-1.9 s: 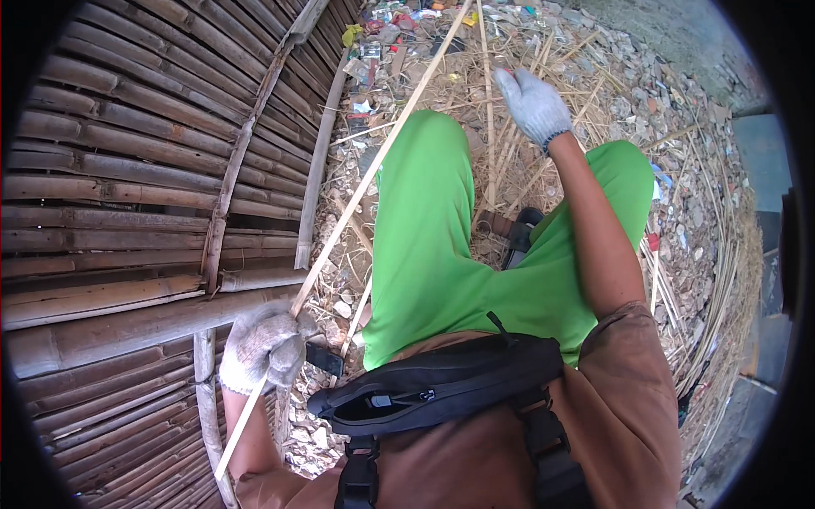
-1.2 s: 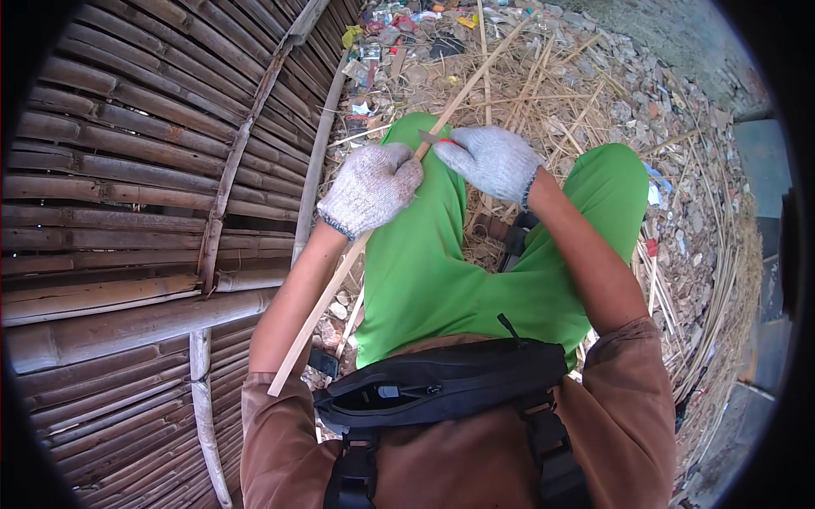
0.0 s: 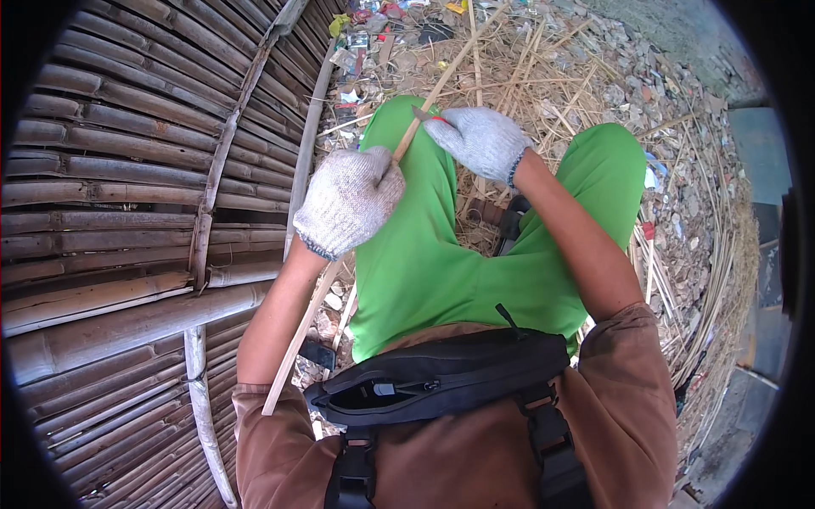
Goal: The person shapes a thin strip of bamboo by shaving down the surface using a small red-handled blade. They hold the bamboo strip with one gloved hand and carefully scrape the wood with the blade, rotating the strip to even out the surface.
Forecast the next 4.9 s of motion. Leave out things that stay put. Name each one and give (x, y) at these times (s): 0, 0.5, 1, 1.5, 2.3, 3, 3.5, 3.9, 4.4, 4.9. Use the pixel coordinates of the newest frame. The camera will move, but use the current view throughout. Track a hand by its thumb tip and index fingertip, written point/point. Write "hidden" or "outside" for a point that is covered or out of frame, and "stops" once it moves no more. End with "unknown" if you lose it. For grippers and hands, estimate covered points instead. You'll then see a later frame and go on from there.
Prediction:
long thin bamboo strip: (390, 165) (391, 166) (385, 176) (357, 211) (381, 172) (381, 180) (355, 223) (337, 228) (376, 176) (385, 182)
small red-handled knife: (437, 120) (434, 122) (438, 119) (446, 114) (436, 124) (436, 122) (447, 108) (464, 84) (429, 132) (428, 133)
left hand: (393, 172)/(377, 175) (403, 159)/(385, 165) (388, 187)/(375, 185) (328, 264)/(321, 256) (398, 154)/(382, 157) (390, 181)/(374, 178) (345, 250)/(337, 244) (277, 336)/(279, 336) (383, 177)/(386, 193) (401, 172)/(403, 185)
right hand: (426, 128)/(451, 139) (425, 128)/(451, 139) (426, 124)/(455, 141) (434, 116)/(452, 127) (425, 133)/(448, 142) (423, 131)/(446, 136) (433, 113)/(450, 124) (447, 88)/(465, 100) (411, 137)/(446, 152) (416, 139)/(451, 153)

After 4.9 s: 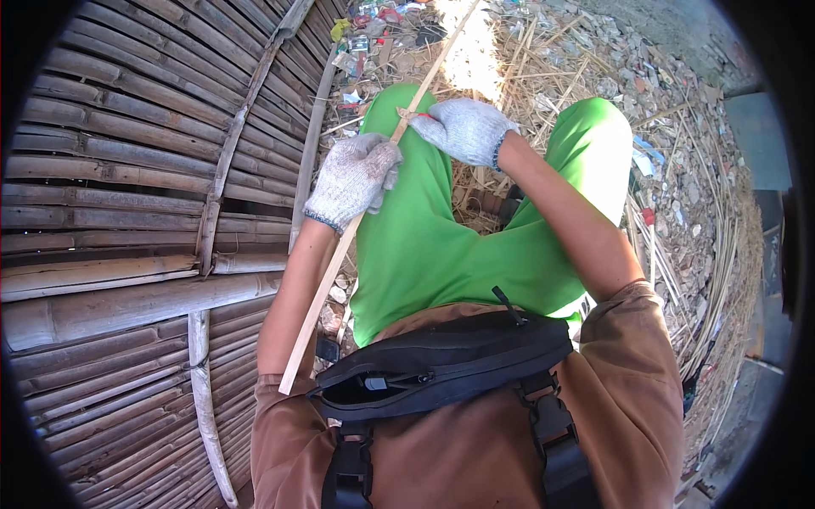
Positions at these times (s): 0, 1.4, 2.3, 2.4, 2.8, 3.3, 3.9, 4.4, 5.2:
long thin bamboo strip: (382, 159) (296, 125) (430, 23) (452, 26) (443, 52) (430, 54) (419, 64) (413, 69) (362, 162)
small red-handled knife: (422, 117) (483, 44) (540, 23) (534, 31) (542, 38) (553, 51) (527, 46) (548, 40) (441, 97)
left hand: (396, 149)/(399, 163) (274, 192)/(299, 190) (414, 27)/(444, 24) (435, 27)/(452, 28) (418, 38)/(431, 43) (426, 29)/(435, 26) (435, 44)/(448, 45) (438, 44)/(447, 44) (395, 119)/(403, 122)
right hand: (410, 121)/(445, 137) (464, 49)/(489, 55) (514, 3)/(514, 16) (510, 10)/(510, 21) (524, 20)/(518, 30) (534, 34)/(530, 43) (505, 29)/(501, 40) (530, 21)/(528, 46) (428, 99)/(455, 108)

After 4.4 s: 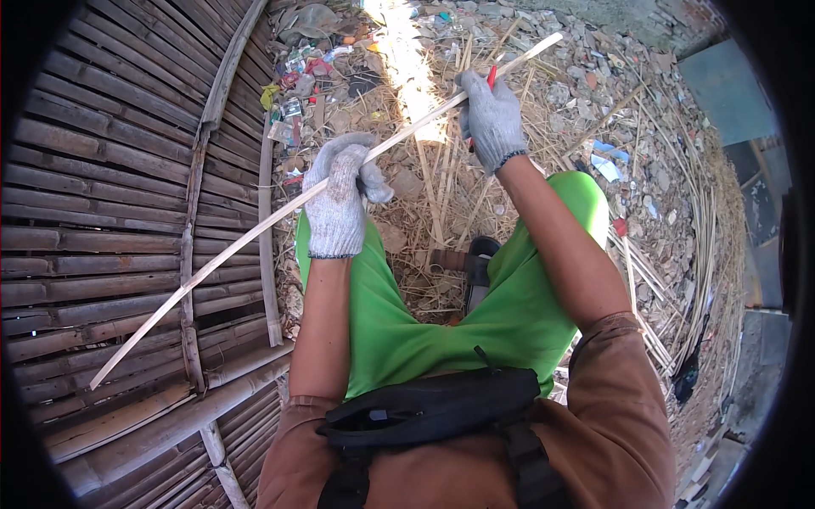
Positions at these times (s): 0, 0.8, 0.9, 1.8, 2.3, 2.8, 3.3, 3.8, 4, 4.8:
long thin bamboo strip: (337, 177) (308, 306) (316, 309) (320, 330) (306, 340) (292, 335) (306, 345) (307, 366) (308, 380) (283, 343)
small red-handled knife: (488, 92) (375, 198) (372, 207) (376, 212) (378, 206) (373, 204) (371, 207) (367, 216) (368, 207) (370, 208)
left hand: (357, 148)/(369, 138) (328, 257)/(339, 251) (339, 253)/(345, 245) (327, 315)/(345, 315) (325, 303)/(321, 281) (297, 329)/(319, 291) (334, 349)/(327, 328) (322, 439)/(328, 391) (328, 478)/(329, 423) (254, 334)/(279, 300)
right hand: (464, 73)/(465, 103) (361, 211)/(394, 201) (361, 220)/(395, 212) (364, 228)/(402, 221) (366, 222)/(402, 220) (361, 217)/(397, 218) (356, 221)/(400, 220) (351, 230)/(398, 227) (353, 221)/(398, 221) (359, 223)/(394, 220)

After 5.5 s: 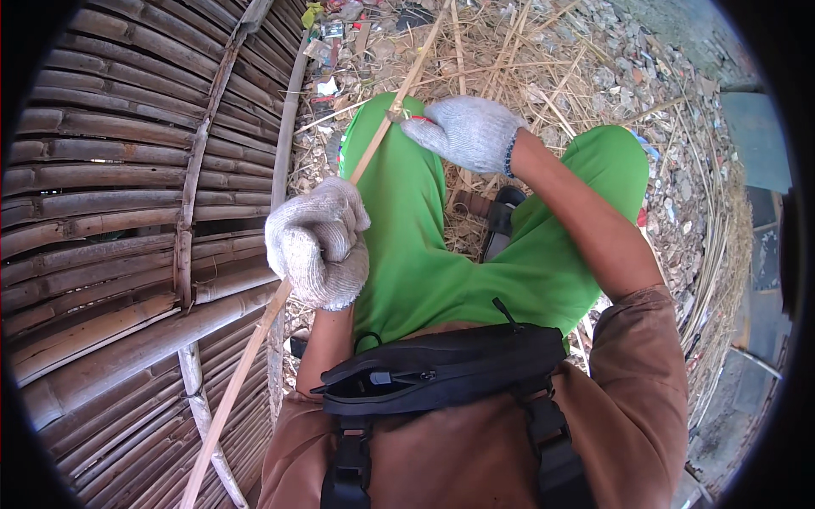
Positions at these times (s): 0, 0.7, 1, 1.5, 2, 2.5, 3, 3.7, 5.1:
long thin bamboo strip: (321, 229) (325, 263) (313, 288) (311, 248) (326, 246) (327, 237) (321, 241) (351, 242) (336, 276)
left hand: (290, 245)/(333, 210) (273, 377)/(314, 334) (280, 442)/(292, 400) (379, 255)/(364, 199) (385, 317)/(381, 250) (402, 272)/(396, 212) (390, 266)/(378, 210) (404, 275)/(399, 223) (373, 334)/(352, 327)
right hand: (405, 130)/(444, 137) (402, 127)/(437, 137) (407, 113)/(440, 125) (406, 118)/(438, 128) (407, 117)/(443, 132) (405, 117)/(441, 133) (405, 123)/(443, 134) (411, 123)/(452, 134) (411, 130)/(437, 135)

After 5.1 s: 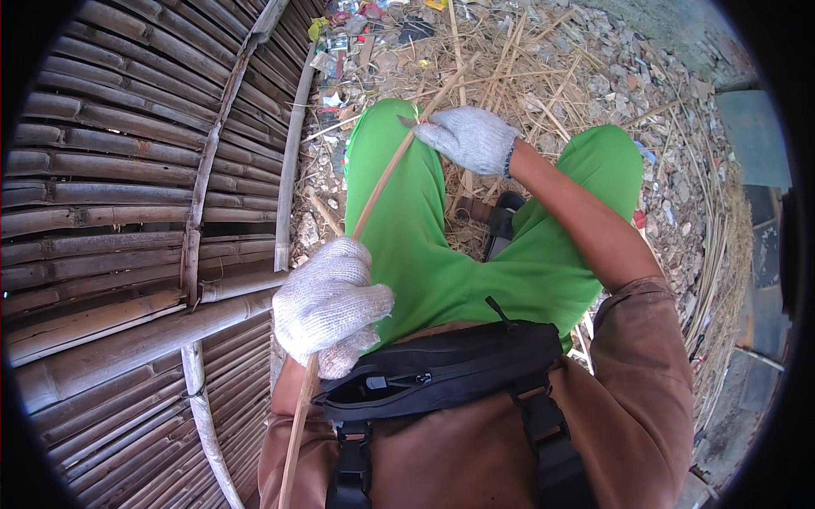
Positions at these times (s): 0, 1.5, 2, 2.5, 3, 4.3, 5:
long thin bamboo strip: (346, 252) (346, 237) (322, 264) (302, 278) (332, 263) (267, 280) (372, 160)
small red-handled knife: (425, 125) (424, 123) (423, 120) (425, 118) (427, 118) (446, 100) (519, 62)
left hand: (381, 307)/(361, 302) (368, 284)/(359, 275) (314, 395)/(300, 357) (256, 421)/(252, 400) (345, 359)/(329, 343) (168, 485)/(170, 486) (342, 160)/(348, 120)
right hand: (415, 132)/(439, 139) (414, 132)/(445, 143) (412, 130)/(439, 140) (415, 124)/(442, 138) (417, 128)/(440, 140) (431, 100)/(455, 117) (504, 40)/(491, 52)

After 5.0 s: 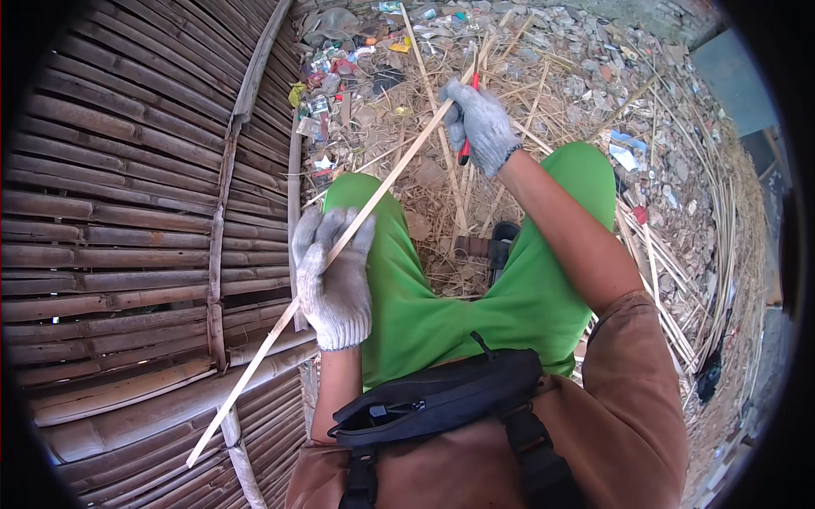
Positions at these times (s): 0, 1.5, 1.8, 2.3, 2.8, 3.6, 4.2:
long thin bamboo strip: (346, 237) (435, 96) (447, 81) (460, 77) (475, 175) (443, 175) (438, 170)
small red-handled knife: (471, 102) (594, 73) (639, 76) (621, 62) (620, 105) (541, 106) (448, 205)
left hand: (314, 249)/(316, 209) (425, 80)/(435, 82) (390, 70)/(402, 70) (412, 66)/(432, 66) (350, 273)/(359, 232) (412, 257)/(429, 264) (416, 249)/(433, 261)
right hand: (451, 83)/(442, 98) (571, 62)/(573, 75) (621, 66)/(606, 73) (601, 48)/(599, 62) (608, 87)/(599, 90) (532, 101)/(533, 115) (445, 216)/(468, 208)

